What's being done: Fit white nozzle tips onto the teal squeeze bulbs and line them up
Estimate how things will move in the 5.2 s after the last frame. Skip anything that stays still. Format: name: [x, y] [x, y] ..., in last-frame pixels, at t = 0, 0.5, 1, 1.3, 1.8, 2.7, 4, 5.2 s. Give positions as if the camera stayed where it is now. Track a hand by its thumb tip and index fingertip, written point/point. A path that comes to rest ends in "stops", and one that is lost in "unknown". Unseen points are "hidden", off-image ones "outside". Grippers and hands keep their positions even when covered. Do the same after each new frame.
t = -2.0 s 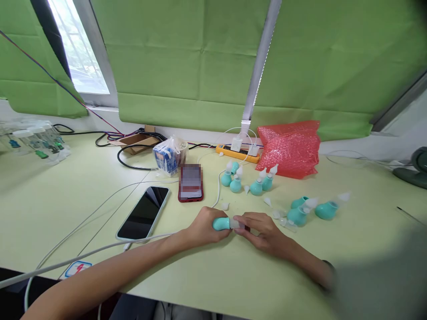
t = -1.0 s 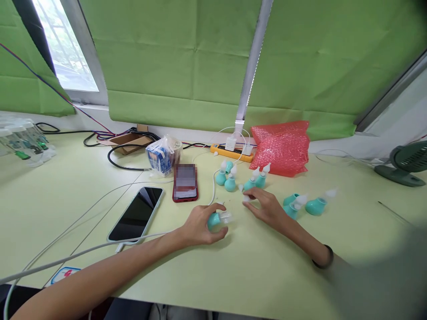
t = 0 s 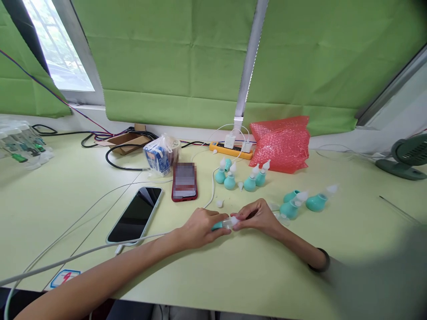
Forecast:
teal squeeze bulb: [218, 226] [221, 218] [267, 194] stops
white nozzle tip: [234, 221] [242, 206] [274, 180] stops
clear plastic nozzle tube: [270, 209] [270, 209] [270, 209] [270, 209] hidden hidden [230, 214] [232, 217]
left hand: [230, 231]/[229, 222] [229, 224]/[232, 204] [217, 213]/[226, 211] [220, 213]/[222, 211] [213, 209]/[221, 204] [216, 207]/[218, 207] [224, 212]/[226, 211] [226, 219]/[231, 212]
right hand: [237, 229]/[237, 221] [244, 210]/[242, 199] [268, 182]/[269, 173] [270, 182]/[272, 171] [267, 210]/[262, 212] [271, 210]/[263, 211] [237, 222]/[233, 223] [234, 221]/[230, 216]

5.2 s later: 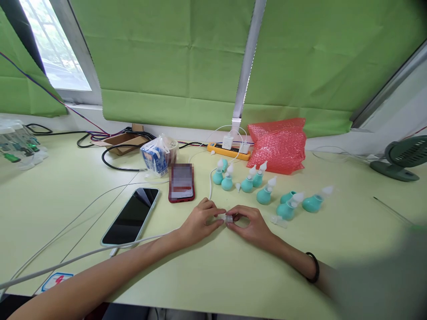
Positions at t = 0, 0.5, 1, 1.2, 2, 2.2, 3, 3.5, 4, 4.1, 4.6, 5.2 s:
teal squeeze bulb: [287, 197] [287, 197] [287, 197] [287, 197] [287, 197] [287, 197] [287, 197] [287, 197] [287, 197] [287, 197] [287, 197] [295, 189]
left hand: [222, 220]/[227, 214] [223, 217]/[227, 216] [222, 220]/[228, 218] [224, 222]/[230, 217] [223, 221]/[229, 215] [223, 223]/[230, 216] [222, 221]/[227, 214] [227, 224]/[229, 215] [223, 226]/[218, 219] [223, 222]/[219, 217] [221, 225]/[220, 220] [224, 222]/[225, 214]
right hand: [230, 223]/[227, 217] [230, 223]/[227, 218] [229, 224]/[225, 218] [229, 225]/[226, 220] [229, 223]/[226, 213] [229, 221]/[225, 212] [231, 221]/[229, 217] [234, 227]/[230, 221] [248, 219]/[242, 214] [262, 215]/[257, 211] [317, 200]/[306, 188] [305, 191]/[303, 186]

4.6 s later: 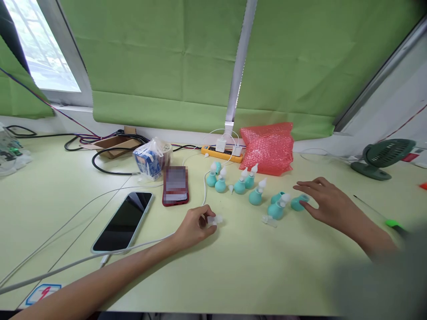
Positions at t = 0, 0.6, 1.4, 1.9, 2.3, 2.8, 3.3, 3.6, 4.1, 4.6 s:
teal squeeze bulb: [277, 198] [282, 190] [221, 224] [234, 227] [235, 230] [238, 235] [239, 232] stops
white nozzle tip: hidden hidden hidden hidden [204, 207] [204, 207] [204, 207] [204, 206] [217, 211] [218, 216]
clear plastic nozzle tube: [216, 220] [216, 217] [215, 214] [218, 219] [219, 223] [221, 230] [223, 225] [224, 223] [224, 218] [224, 222]
left hand: [214, 227]/[213, 222] [217, 223]/[217, 216] [216, 217]/[217, 211] [220, 222]/[221, 220] [223, 227]/[223, 225] [225, 236]/[229, 231] [209, 210]/[213, 199] [205, 210]/[207, 206] [215, 214]/[217, 209] [217, 217]/[220, 213]
right hand: [302, 199]/[293, 188] [291, 192]/[290, 187] [223, 230]/[220, 219] [228, 230]/[226, 222] [233, 233]/[227, 228] [233, 251]/[229, 242] [228, 232]/[225, 235] [228, 231]/[227, 230] [227, 226]/[225, 226] [228, 231]/[226, 230]

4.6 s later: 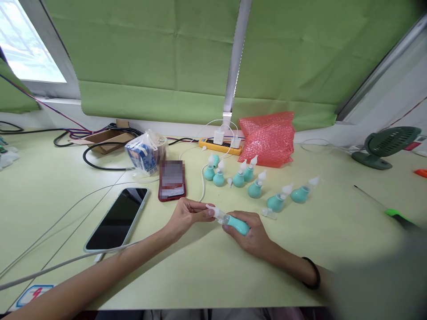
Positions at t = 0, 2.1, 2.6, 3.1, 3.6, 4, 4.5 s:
teal squeeze bulb: [238, 225] [272, 182] stops
white nozzle tip: [216, 212] [281, 168] stops
clear plastic nozzle tube: [222, 218] [277, 174] stops
clear plastic nozzle tube: [269, 213] [269, 213] [255, 211] [242, 209] [229, 207] [225, 208] [224, 207]
right hand: [226, 227]/[224, 226] [280, 158]/[280, 146] [257, 208]/[246, 207] [265, 216]/[259, 223] [234, 214]/[232, 217] [231, 213]/[228, 210] [222, 210]/[222, 204]

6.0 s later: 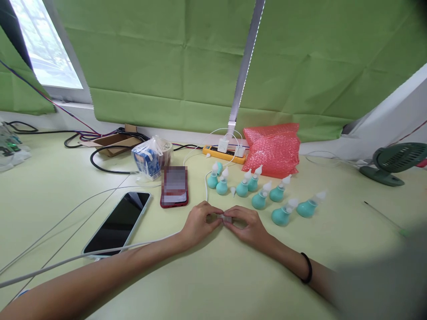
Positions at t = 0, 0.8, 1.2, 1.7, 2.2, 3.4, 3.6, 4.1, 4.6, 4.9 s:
teal squeeze bulb: [219, 168] [219, 168] [219, 168] [219, 168] [219, 168] [222, 146] [231, 131] [237, 208] [239, 208] [241, 214]
clear plastic nozzle tube: [226, 219] [225, 217] [225, 220] [225, 218] [224, 219] [221, 214] [215, 210] [216, 211] [222, 212] [222, 214]
left hand: [220, 219]/[225, 213] [222, 218]/[223, 215] [222, 222]/[222, 215] [221, 221]/[219, 217] [228, 222]/[225, 225] [222, 219]/[220, 213] [217, 215]/[216, 209] [218, 216]/[218, 210] [223, 217]/[223, 209] [224, 218]/[227, 214]
right hand: [227, 223]/[223, 219] [227, 223]/[224, 222] [226, 225]/[220, 218] [226, 224]/[222, 214] [229, 224]/[225, 221] [221, 150]/[222, 143] [236, 125]/[233, 127] [245, 211]/[248, 209] [245, 211]/[251, 213] [243, 219]/[239, 205]

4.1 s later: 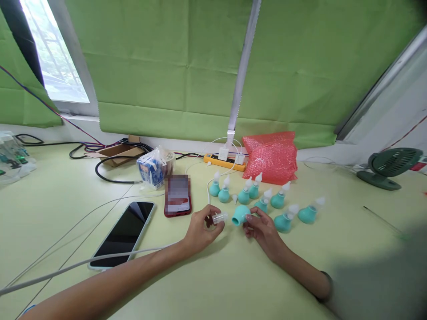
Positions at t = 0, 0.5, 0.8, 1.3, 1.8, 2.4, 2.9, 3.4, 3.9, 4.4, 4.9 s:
teal squeeze bulb: [241, 215] [243, 215] [244, 221] [243, 225] [244, 229] [246, 229] [250, 235] [248, 236] [246, 233] [247, 234] [251, 236]
clear plastic nozzle tube: [220, 219] [226, 219] [226, 222] [224, 222] [227, 224] [229, 225] [229, 226] [229, 228] [227, 223] [231, 227] [232, 227]
left hand: [223, 223]/[222, 217] [227, 224]/[227, 217] [229, 225]/[231, 221] [227, 223]/[230, 223] [233, 228]/[233, 225] [230, 232]/[236, 223] [231, 239]/[241, 237] [236, 233]/[234, 229] [233, 224]/[233, 222] [236, 235]/[237, 227] [238, 232]/[237, 226]
right hand: [248, 218]/[251, 216] [249, 217]/[254, 219] [247, 226]/[242, 212] [247, 238]/[243, 218] [244, 234]/[238, 221] [249, 224]/[249, 238] [245, 219]/[245, 250] [250, 219]/[240, 232] [247, 227]/[237, 220] [247, 231]/[238, 222] [243, 246]/[240, 227]

